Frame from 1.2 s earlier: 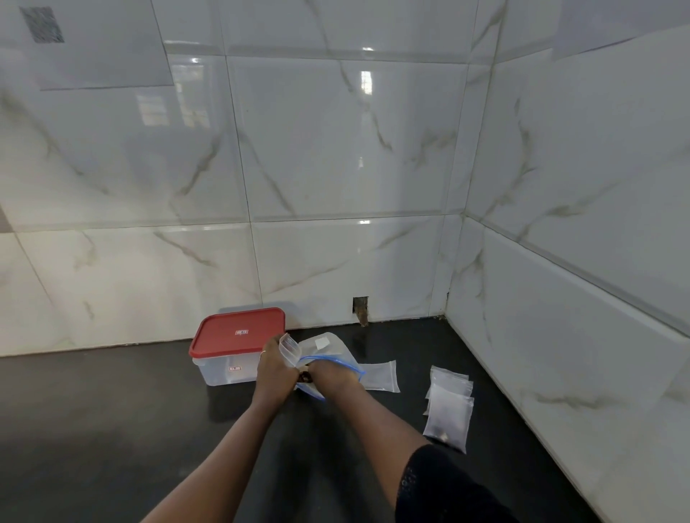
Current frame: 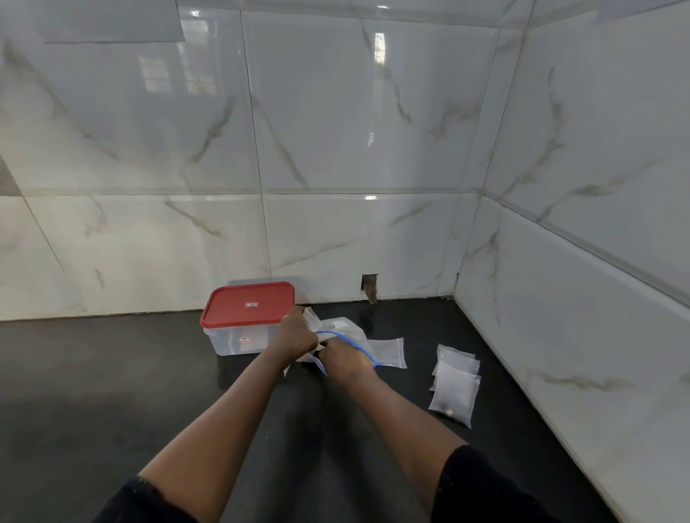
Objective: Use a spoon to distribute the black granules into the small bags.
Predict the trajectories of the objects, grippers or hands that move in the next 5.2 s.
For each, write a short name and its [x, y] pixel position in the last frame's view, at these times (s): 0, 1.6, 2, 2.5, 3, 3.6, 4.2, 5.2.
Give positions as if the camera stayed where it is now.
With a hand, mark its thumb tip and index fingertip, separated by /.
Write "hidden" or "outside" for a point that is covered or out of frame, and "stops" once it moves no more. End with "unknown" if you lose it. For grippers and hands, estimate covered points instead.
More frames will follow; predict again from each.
large clear bag with blue zipper: [341, 339] [336, 342] [340, 335] [349, 344] [354, 346] [355, 353] [349, 352] [344, 327]
small wooden spoon: hidden [317, 360] [332, 356] [353, 368] [372, 365] [364, 327] [333, 326] [335, 335]
small clear zip bag: [310, 320] [301, 324] [312, 320] [324, 333] [327, 338] [322, 340] [318, 336] [310, 321]
left hand: [310, 342]/[303, 314] [307, 348]/[294, 318] [321, 344]/[304, 311] [329, 357]/[319, 321] [343, 356]/[324, 323] [342, 359]/[325, 329] [336, 355]/[314, 325] [321, 330]/[313, 311]
right hand: [326, 364]/[325, 350] [321, 356]/[323, 355] [355, 349]/[360, 344] [379, 360]/[380, 357] [395, 353]/[395, 358] [400, 319]/[390, 324] [354, 315]/[350, 303] [348, 340]/[344, 338]

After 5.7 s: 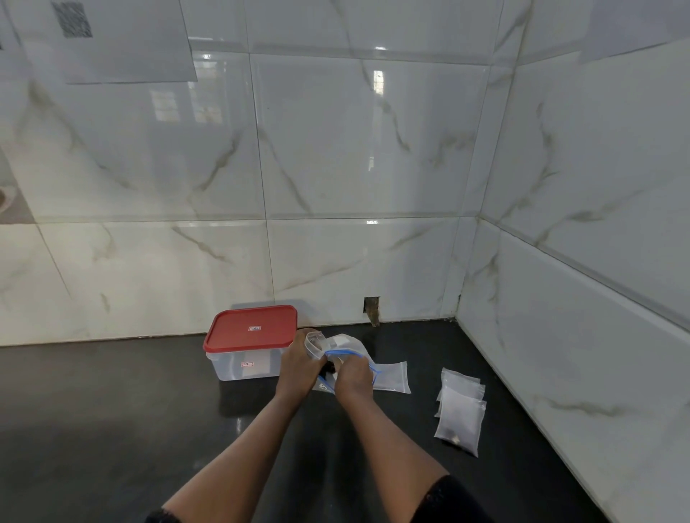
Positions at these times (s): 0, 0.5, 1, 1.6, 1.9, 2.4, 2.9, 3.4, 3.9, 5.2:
small wooden spoon: hidden hidden hidden [354, 365] [372, 359] [352, 329] [344, 317] [342, 364] [332, 370] [363, 365]
left hand: [327, 351]/[318, 334] [329, 352]/[319, 332] [333, 354]/[321, 336] [333, 353]/[318, 332] [331, 352]/[317, 331] [341, 362]/[320, 335] [327, 355]/[311, 331] [326, 359]/[312, 334] [325, 362]/[314, 336] [333, 363]/[315, 336]
right hand: [354, 363]/[345, 362] [349, 355]/[352, 358] [343, 361]/[345, 363] [375, 357]/[379, 356] [403, 346]/[399, 346] [386, 316]/[384, 316] [378, 303]/[368, 303] [360, 357]/[361, 352] [350, 362]/[345, 361] [397, 356]/[387, 359]

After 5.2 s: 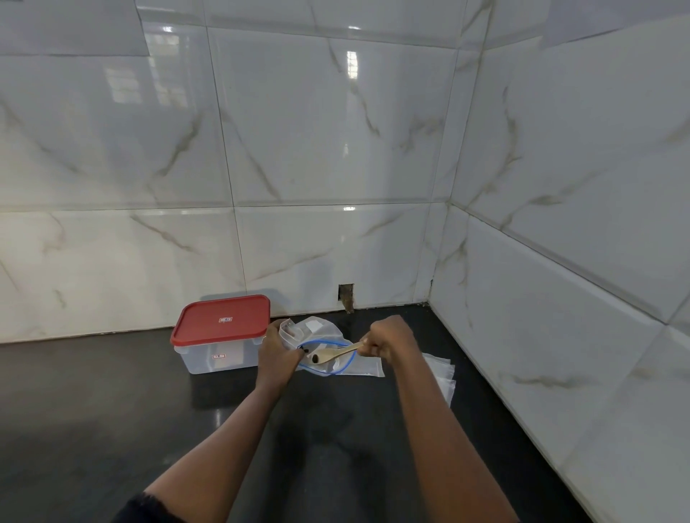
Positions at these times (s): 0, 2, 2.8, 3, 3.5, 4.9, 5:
large clear bag with blue zipper: [321, 343] [317, 332] [312, 331] [310, 331] [320, 331] [323, 344] [324, 344]
small wooden spoon: [336, 352] [311, 344] [302, 349] [301, 350] [311, 353] [309, 314] [310, 314]
left hand: [307, 350]/[288, 325] [303, 337]/[288, 315] [298, 336]/[283, 315] [298, 337]/[282, 315] [303, 340]/[289, 316] [312, 344]/[289, 318] [312, 342]/[287, 318]
right hand: [369, 341]/[360, 344] [325, 342]/[321, 344] [314, 341]/[316, 340] [318, 344]/[319, 342] [331, 348]/[332, 344] [335, 302]/[325, 296] [334, 301]/[324, 294]

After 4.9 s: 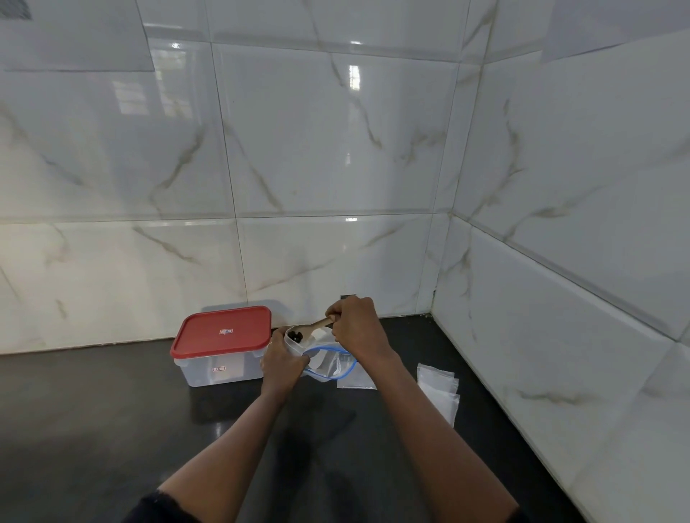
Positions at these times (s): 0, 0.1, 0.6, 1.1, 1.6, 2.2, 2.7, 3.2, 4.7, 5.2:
large clear bag with blue zipper: [325, 357] [325, 357] [324, 357] [329, 357] [325, 357] [328, 365] [313, 376] stops
small wooden spoon: [310, 327] [311, 327] [309, 330] [324, 328] [337, 369] [341, 390] stops
small clear zip bag: [295, 343] [295, 343] [294, 343] [295, 346] [299, 355] [308, 353] [359, 350] [383, 393] [387, 404] [400, 410]
left hand: [313, 357]/[290, 330] [313, 355]/[288, 330] [312, 355]/[290, 332] [315, 358]/[290, 334] [322, 373]/[302, 342] [339, 358]/[306, 332] [344, 326]/[350, 318] [363, 369]/[366, 366] [382, 379]/[381, 378] [387, 379]/[392, 383]
right hand: [337, 315]/[327, 309] [335, 314]/[326, 307] [339, 320]/[323, 312] [360, 320]/[349, 314] [360, 362]/[359, 361] [365, 372]/[360, 366] [365, 346]/[363, 341] [400, 378]/[399, 374] [390, 381]/[389, 379] [406, 389]/[403, 388]

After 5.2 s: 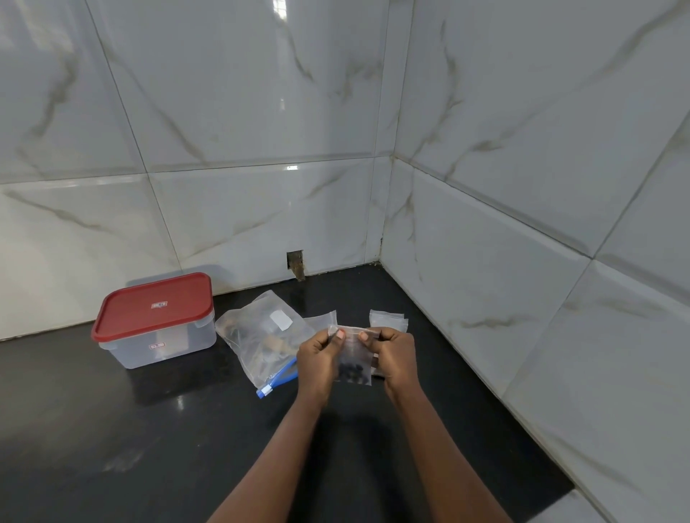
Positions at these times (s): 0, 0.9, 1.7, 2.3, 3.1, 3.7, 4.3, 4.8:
small clear zip bag: [354, 357] [387, 368] [394, 359] stops
small clear zip bag: [321, 322] [321, 322] [321, 322] [321, 322] [318, 316] [322, 307] [312, 324] [300, 324]
left hand: [340, 330]/[346, 333] [365, 341]/[366, 342] [373, 338]/[373, 336] [366, 329]/[353, 312] [319, 326]/[309, 319] [323, 298]/[324, 304] [309, 307]/[313, 318] [306, 305]/[303, 319]
right hand: [359, 336]/[356, 336] [405, 353]/[402, 352] [408, 348]/[408, 345] [396, 326]/[393, 319] [335, 326]/[335, 330] [329, 311]/[325, 307] [321, 308]/[313, 305] [300, 312]/[302, 306]

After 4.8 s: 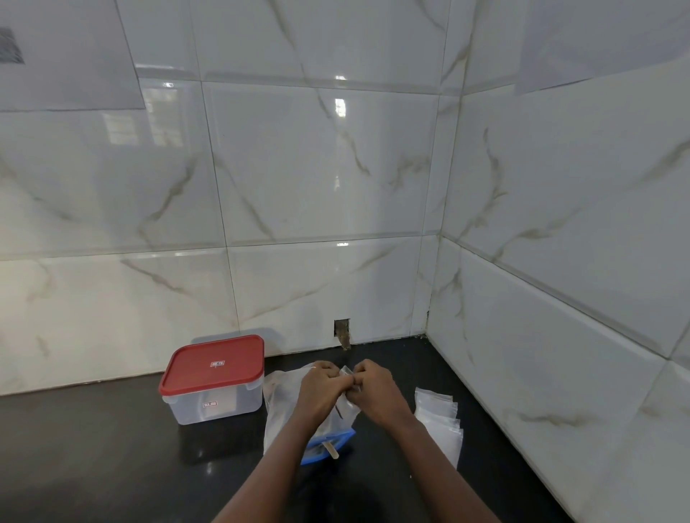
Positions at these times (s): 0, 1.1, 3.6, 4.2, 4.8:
large clear bag with blue zipper: [287, 410] [287, 410] hidden hidden [320, 363]
small clear zip bag: [346, 398] [331, 388] [333, 389] [333, 392] [290, 369]
left hand: [352, 377]/[347, 392] [346, 399]/[333, 366] [334, 396]/[329, 357] [333, 402]/[329, 361] [281, 388]/[284, 357]

